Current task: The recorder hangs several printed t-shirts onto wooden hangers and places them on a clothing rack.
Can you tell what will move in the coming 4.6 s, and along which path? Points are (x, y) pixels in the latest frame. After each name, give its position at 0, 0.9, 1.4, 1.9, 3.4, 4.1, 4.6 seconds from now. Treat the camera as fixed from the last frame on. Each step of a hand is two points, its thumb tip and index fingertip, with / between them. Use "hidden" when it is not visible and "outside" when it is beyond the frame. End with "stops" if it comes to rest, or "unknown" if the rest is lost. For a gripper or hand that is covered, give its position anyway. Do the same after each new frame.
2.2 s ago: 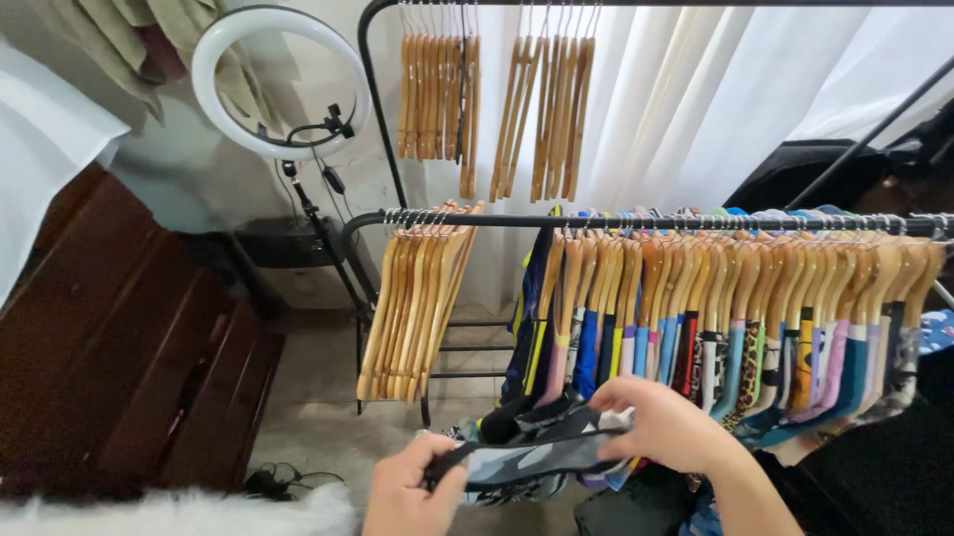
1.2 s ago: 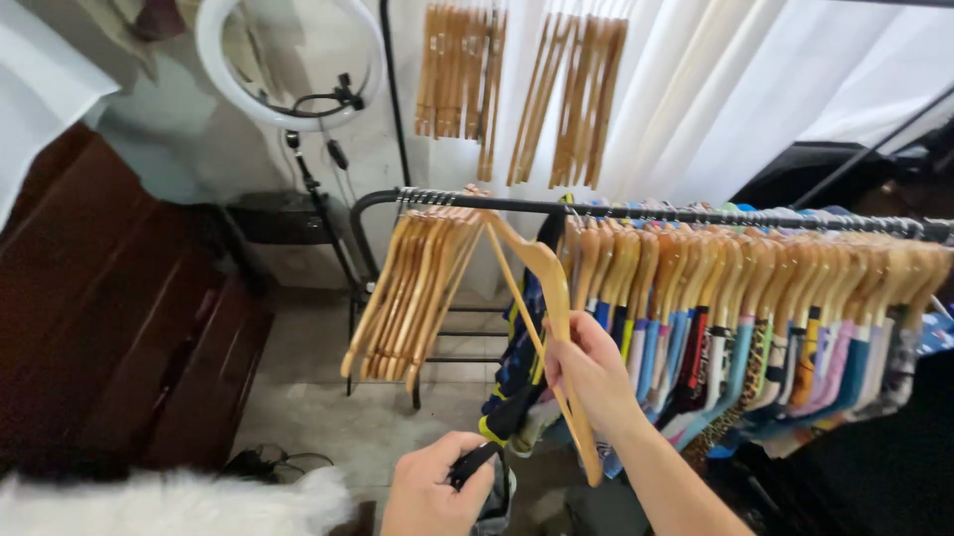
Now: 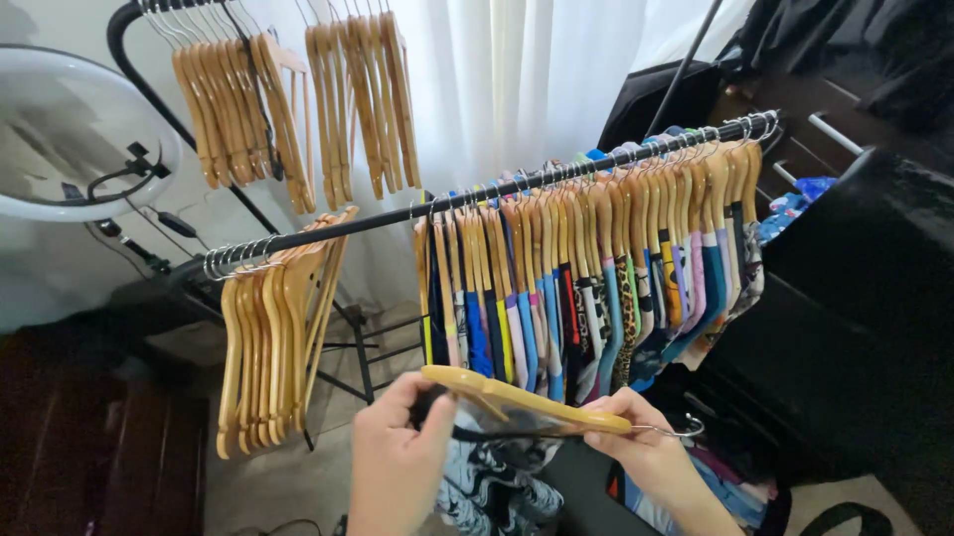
black and white patterned t-shirt: (499, 484) (431, 476) (448, 475) (465, 489) (422, 416) (392, 368) (415, 369)
wooden hanger: (581, 420) (428, 415) (437, 390) (443, 403) (409, 336) (400, 267) (406, 264)
left hand: (454, 402)/(454, 394) (351, 444)/(347, 435) (351, 465)/(347, 434) (348, 470)/(338, 444) (432, 468)/(414, 428) (445, 441)/(414, 412) (543, 499)/(531, 462)
right hand: (598, 435)/(601, 421) (461, 414)/(454, 392) (461, 386)/(465, 373) (470, 327)/(450, 327) (440, 392)/(432, 369) (405, 314)/(413, 297) (592, 504)/(597, 486)

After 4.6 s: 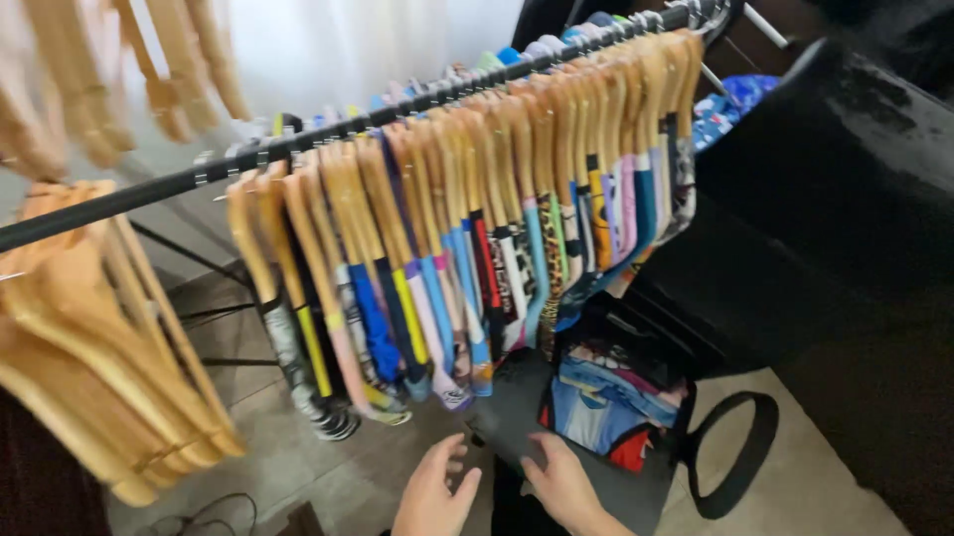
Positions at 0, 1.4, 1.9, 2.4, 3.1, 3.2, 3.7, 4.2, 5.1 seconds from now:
dark green printed t-shirt: hidden (529, 411) (412, 393) (338, 500) outside (306, 533) (306, 506) (299, 519) outside
wooden hanger: hidden hidden hidden hidden hidden hidden (118, 371) (150, 319) (489, 416)
left hand: (471, 468)/(455, 428) (554, 452)/(547, 436) unknown
right hand: (522, 456)/(526, 434) (579, 443)/(578, 436) (500, 422)/(484, 372) (391, 489)/(371, 453) outside/(328, 530) (387, 495)/(383, 474) (374, 462)/(361, 419) (195, 343)/(201, 316) (502, 410)/(493, 371)

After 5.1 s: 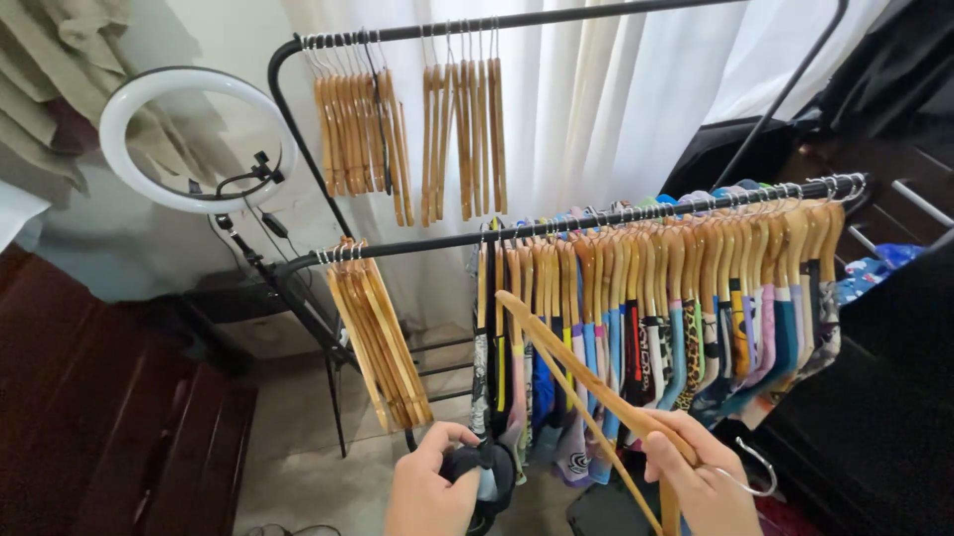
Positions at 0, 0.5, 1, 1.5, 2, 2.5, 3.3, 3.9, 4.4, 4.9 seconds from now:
dark green printed t-shirt: (484, 476) (514, 478) (519, 502) (546, 518) (553, 515) (565, 513) (529, 509) (488, 459) (450, 430) (446, 402)
wooden hanger: (648, 429) (639, 413) (631, 468) (616, 487) (604, 457) (549, 429) (522, 454) (493, 406) (455, 294) (470, 291)
left hand: (468, 466)/(468, 446) (487, 429)/(488, 415) (400, 435)/(398, 419) (504, 468)/(499, 448) (497, 477)/(496, 455) (478, 473)/(470, 449) (454, 493)/(449, 469) (494, 483)/(480, 443) (498, 493)/(476, 444) (499, 494)/(464, 449)
right hand: (655, 438)/(648, 411) (692, 436)/(645, 412) (641, 487)/(619, 457) (601, 512)/(612, 476) (600, 470)/(604, 453) (564, 380)/(546, 379) (613, 493)/(592, 471) unknown

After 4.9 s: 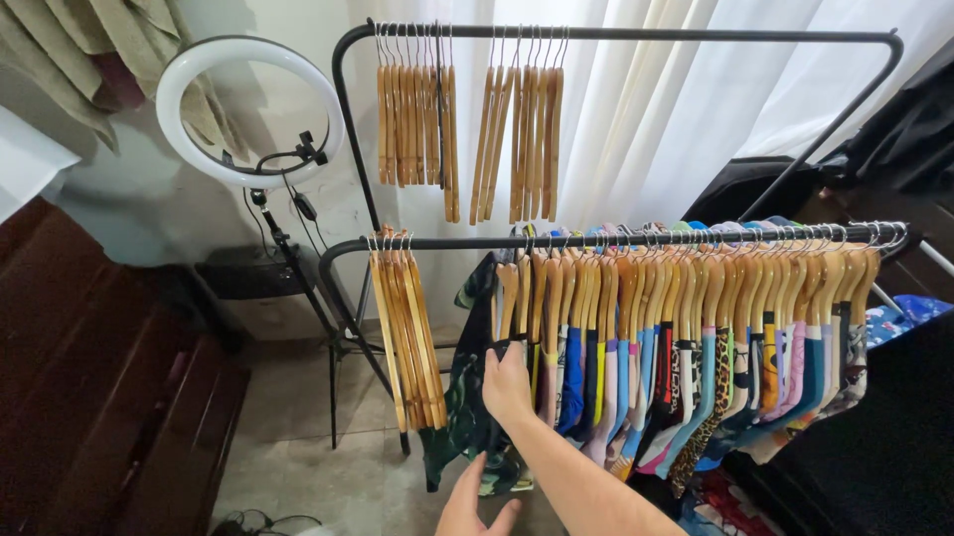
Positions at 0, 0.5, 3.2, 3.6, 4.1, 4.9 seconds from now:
dark green printed t-shirt: (470, 402) (617, 346) stops
grey t-shirt with red and white print: (730, 499) (730, 499) (542, 484) (565, 466) (587, 482) (533, 463)
left hand: (513, 501)/(479, 452) outside/(542, 489) (431, 443)/(505, 449) (507, 512)/(518, 491) (488, 471)/(493, 471) (446, 427)/(459, 416)
right hand: (491, 351)/(502, 346) (578, 492)/(579, 474) (618, 492)/(606, 464) (622, 468)/(631, 472) (659, 483)/(676, 462) (678, 490)/(698, 487)

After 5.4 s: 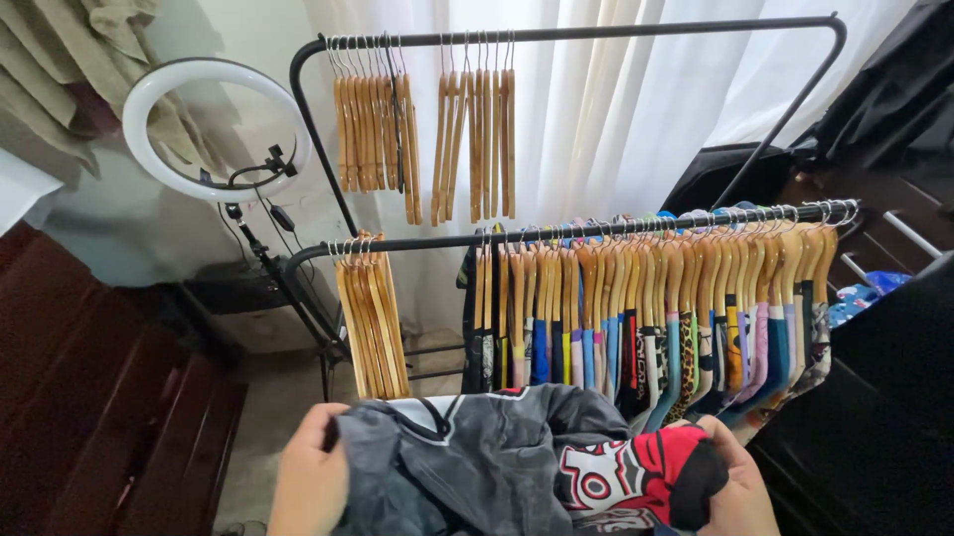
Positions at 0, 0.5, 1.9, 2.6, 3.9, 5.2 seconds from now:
grey t-shirt with red and white print: (514, 462) (553, 459) (490, 442) (508, 462) (519, 458) (494, 463)
left hand: (345, 422)/(348, 412) (542, 516)/(529, 454) (433, 417)/(449, 427) (460, 446)/(461, 387) (450, 420)/(436, 403) (387, 419)/(391, 416)
right hand: (686, 446)/(691, 439) (575, 412)/(601, 425) (561, 422)/(553, 414) (580, 464)/(593, 452) (597, 408)/(609, 399) (584, 440)/(587, 430)

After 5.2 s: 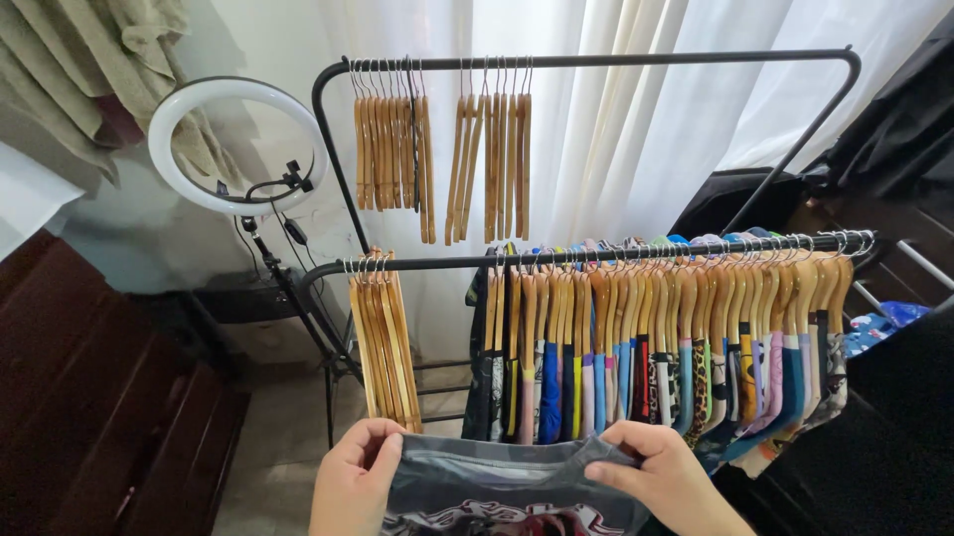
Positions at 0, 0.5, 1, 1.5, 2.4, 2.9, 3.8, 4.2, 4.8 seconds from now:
grey t-shirt with red and white print: (507, 488) (496, 521) outside (456, 528) (513, 494) (510, 500) (520, 483) (567, 492) (577, 515)
wooden hanger: (405, 342) (405, 342) (410, 343) (478, 325) (765, 419) (735, 410) (635, 443) (682, 449) (679, 495)
left hand: (400, 438)/(404, 436) (461, 491)/(459, 483) (452, 522)/(447, 521) (470, 512)/(466, 507) (492, 454)/(491, 450) (490, 437)/(489, 435) (422, 387)/(421, 379) (444, 403)/(438, 393) (516, 439)/(510, 427)
right hand: (598, 467)/(601, 457) (451, 426)/(448, 404) (413, 373)/(419, 380) (510, 414)/(518, 423) (798, 426)/(736, 401) (764, 419)/(697, 404) (637, 451)/(612, 435) (690, 462)/(659, 440) (670, 519)/(659, 495)

